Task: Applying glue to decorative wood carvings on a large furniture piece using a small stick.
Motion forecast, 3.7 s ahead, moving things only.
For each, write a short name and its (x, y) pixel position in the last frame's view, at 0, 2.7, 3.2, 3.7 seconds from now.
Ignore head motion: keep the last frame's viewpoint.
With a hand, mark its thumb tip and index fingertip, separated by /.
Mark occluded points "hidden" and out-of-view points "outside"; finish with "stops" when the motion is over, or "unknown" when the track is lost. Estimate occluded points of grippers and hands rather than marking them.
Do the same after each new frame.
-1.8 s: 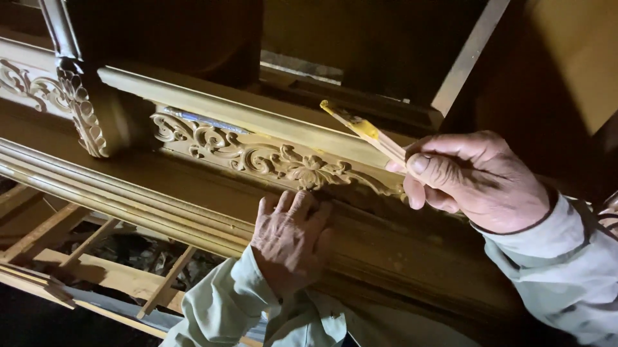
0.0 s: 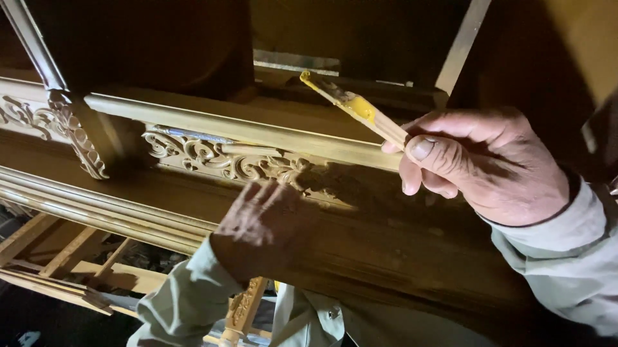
small wooden glue stick: (361, 110) hidden hidden (579, 256)
left hand: (298, 236)/(319, 209) (346, 300)/(346, 235) (342, 299)/(337, 227) (381, 307)/(424, 267)
right hand: (418, 147)/(397, 150) outside unknown

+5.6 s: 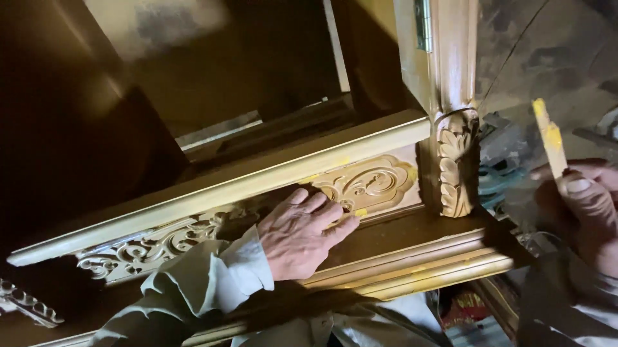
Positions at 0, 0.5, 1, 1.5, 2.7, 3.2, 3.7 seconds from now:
small wooden glue stick: (551, 141) (537, 143) (523, 145) (509, 148) (399, 191) (395, 194) (463, 133)
left hand: (328, 247)/(355, 217) (322, 242)/(352, 219) (321, 232)/(351, 222) (313, 229)/(354, 211) (350, 195)/(389, 180) (371, 190)/(389, 189) (373, 223)/(403, 212)

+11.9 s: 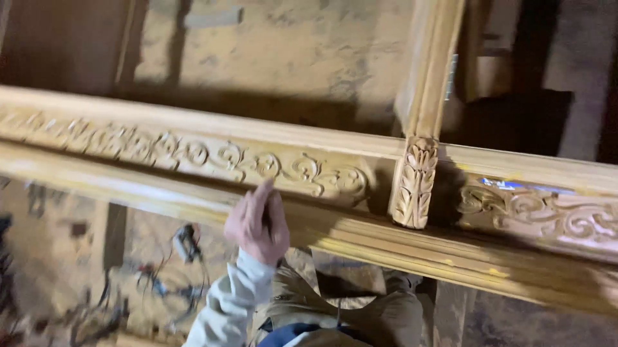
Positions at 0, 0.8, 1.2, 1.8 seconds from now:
small wooden glue stick: hidden (298, 289) (260, 333) (281, 325)
left hand: (277, 199)/(277, 184) (227, 299)/(263, 282) (203, 320)/(241, 310) outside/(250, 346)
right hand: (587, 309)/(570, 298) (300, 332)/(316, 314) outside outside

